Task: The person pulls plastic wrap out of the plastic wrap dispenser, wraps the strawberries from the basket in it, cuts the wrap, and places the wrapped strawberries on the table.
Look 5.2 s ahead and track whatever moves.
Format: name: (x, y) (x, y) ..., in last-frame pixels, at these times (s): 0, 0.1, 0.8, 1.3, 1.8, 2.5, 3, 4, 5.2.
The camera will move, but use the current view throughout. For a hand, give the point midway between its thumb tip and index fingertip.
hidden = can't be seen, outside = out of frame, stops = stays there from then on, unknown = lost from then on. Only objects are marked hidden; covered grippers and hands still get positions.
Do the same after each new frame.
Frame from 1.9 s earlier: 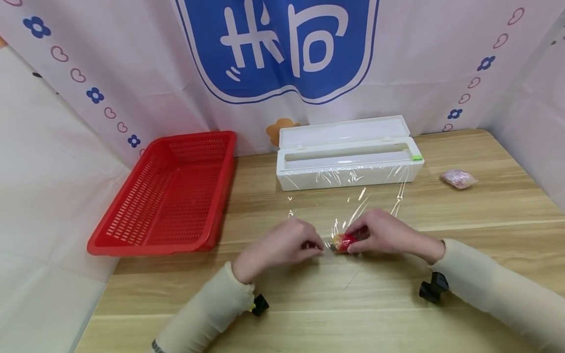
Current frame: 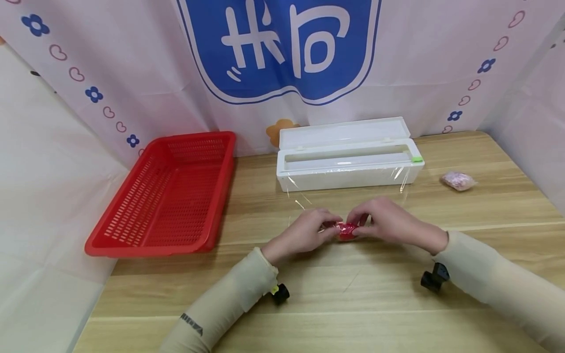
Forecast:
red and yellow strawberry: (345, 231) (345, 231) (345, 226) (346, 220) (344, 216) (345, 206) (344, 203) stops
clear plastic wrap sheet: (348, 202) (348, 202) (348, 200) (346, 197) (345, 195) (346, 192) (345, 190) (346, 190) (358, 194)
left hand: (334, 225) (333, 222) (336, 226) (334, 220) (334, 217) (331, 206) (333, 201) (336, 197) (335, 197)
right hand: (341, 231) (342, 230) (343, 219) (340, 223) (339, 212) (336, 209) (338, 198) (339, 198) (403, 169)

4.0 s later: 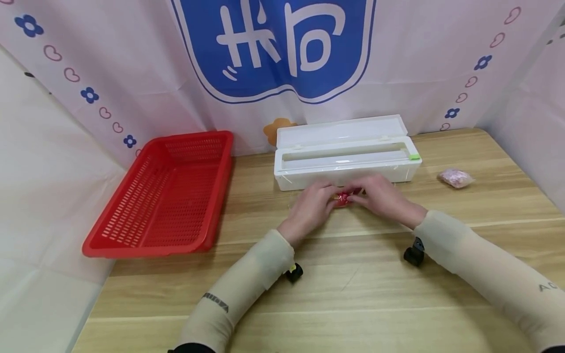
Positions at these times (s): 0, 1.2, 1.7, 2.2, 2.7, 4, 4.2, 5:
clear plastic wrap sheet: (343, 188) (355, 193) (355, 193) (357, 193) (369, 195) (386, 195) stops
left hand: (334, 195) (332, 196) (332, 197) (337, 193) (366, 176) (407, 161) (406, 163) (402, 162)
right hand: (336, 197) (400, 167) (399, 168) (400, 169) stops

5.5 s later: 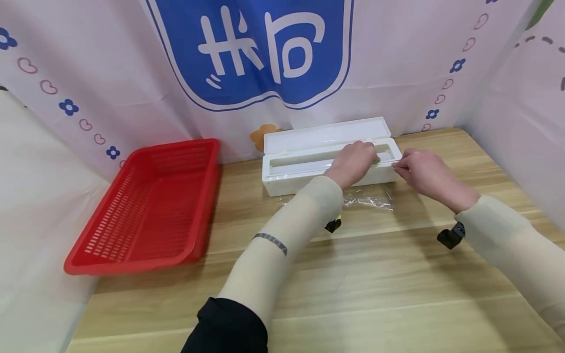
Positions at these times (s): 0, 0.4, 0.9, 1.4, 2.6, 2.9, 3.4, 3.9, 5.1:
red and yellow strawberry: (330, 203) (330, 203) (330, 203) (330, 203) (330, 203) (330, 203) (330, 202) (331, 208) (330, 232)
clear plastic wrap sheet: (355, 197) (344, 196) (340, 195) (340, 195) (337, 195) (340, 195) (346, 197) (347, 201) (336, 217)
green dispenser cutter slider: hidden hidden (318, 167) (294, 171) (270, 176) stops
left hand: (365, 163) (338, 167) (309, 170) (285, 174) (266, 173) (307, 190) (324, 203) (326, 208) (322, 230)
right hand: (385, 171) (385, 170) (386, 170) (386, 171) (385, 169) (385, 169) (385, 168) (386, 167) (331, 234)

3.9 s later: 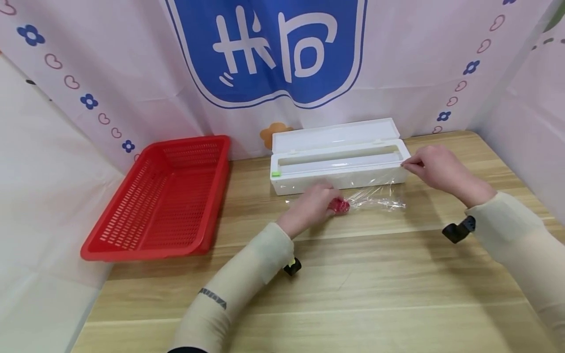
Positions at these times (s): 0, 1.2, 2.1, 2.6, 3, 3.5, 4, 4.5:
red and yellow strawberry: (338, 206) (338, 229) (335, 230) (336, 225) (336, 225) (336, 223) (333, 219) (333, 215)
clear plastic wrap sheet: (354, 200) (343, 216) (340, 222) (339, 221) (340, 222) (343, 222) (338, 219) (339, 215)
left hand: (333, 207) (328, 229) (327, 232) (325, 226) (327, 227) (325, 223) (320, 221) (321, 212)
right hand: (395, 168) (338, 232) (332, 232) (333, 225) (332, 223) (331, 224) (328, 222) (325, 219)

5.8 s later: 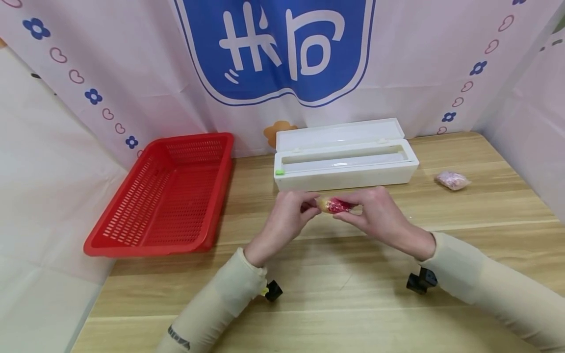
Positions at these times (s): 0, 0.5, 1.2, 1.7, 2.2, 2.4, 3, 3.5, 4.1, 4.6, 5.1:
red and yellow strawberry: (333, 205) (332, 205) (328, 204) (327, 205) (327, 206) (327, 207) (325, 206) (325, 207) (324, 204) (326, 203) (322, 201)
clear plastic wrap sheet: (336, 206) (336, 206) (355, 225) (356, 227) (355, 229) (356, 230) (354, 231) (353, 237) (343, 232) (342, 231) (338, 239)
left hand: (316, 205) (319, 203) (320, 199) (318, 200) (320, 202) (320, 201) (319, 202) (321, 203) (320, 194) (319, 197) (312, 191)
right hand: (324, 207) (322, 207) (328, 200) (334, 190) (332, 200) (330, 203) (330, 206) (330, 212) (325, 204) (325, 205) (341, 204)

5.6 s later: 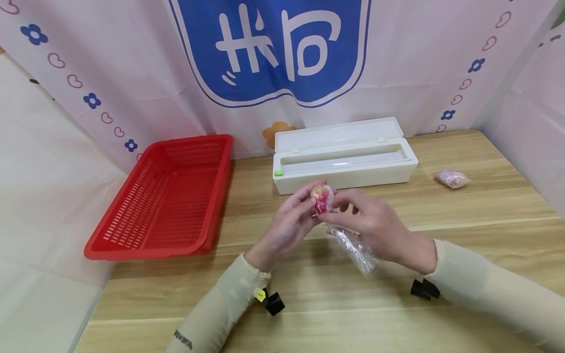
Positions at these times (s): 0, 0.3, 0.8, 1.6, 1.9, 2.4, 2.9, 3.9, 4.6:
red and yellow strawberry: (321, 199) (323, 206) (327, 212) (328, 214) (331, 220) (334, 217) (337, 207) (334, 210) (332, 205)
clear plastic wrap sheet: (345, 236) (346, 224) (347, 218) (334, 214) (336, 217) (338, 216) (340, 207) (335, 210) (333, 200)
left hand: (313, 190) (319, 200) (333, 217) (333, 214) (334, 222) (330, 219) (326, 205) (331, 210) (324, 196)
right hand: (317, 221) (322, 217) (325, 215) (333, 202) (333, 198) (334, 199) (339, 194) (332, 189) (335, 195)

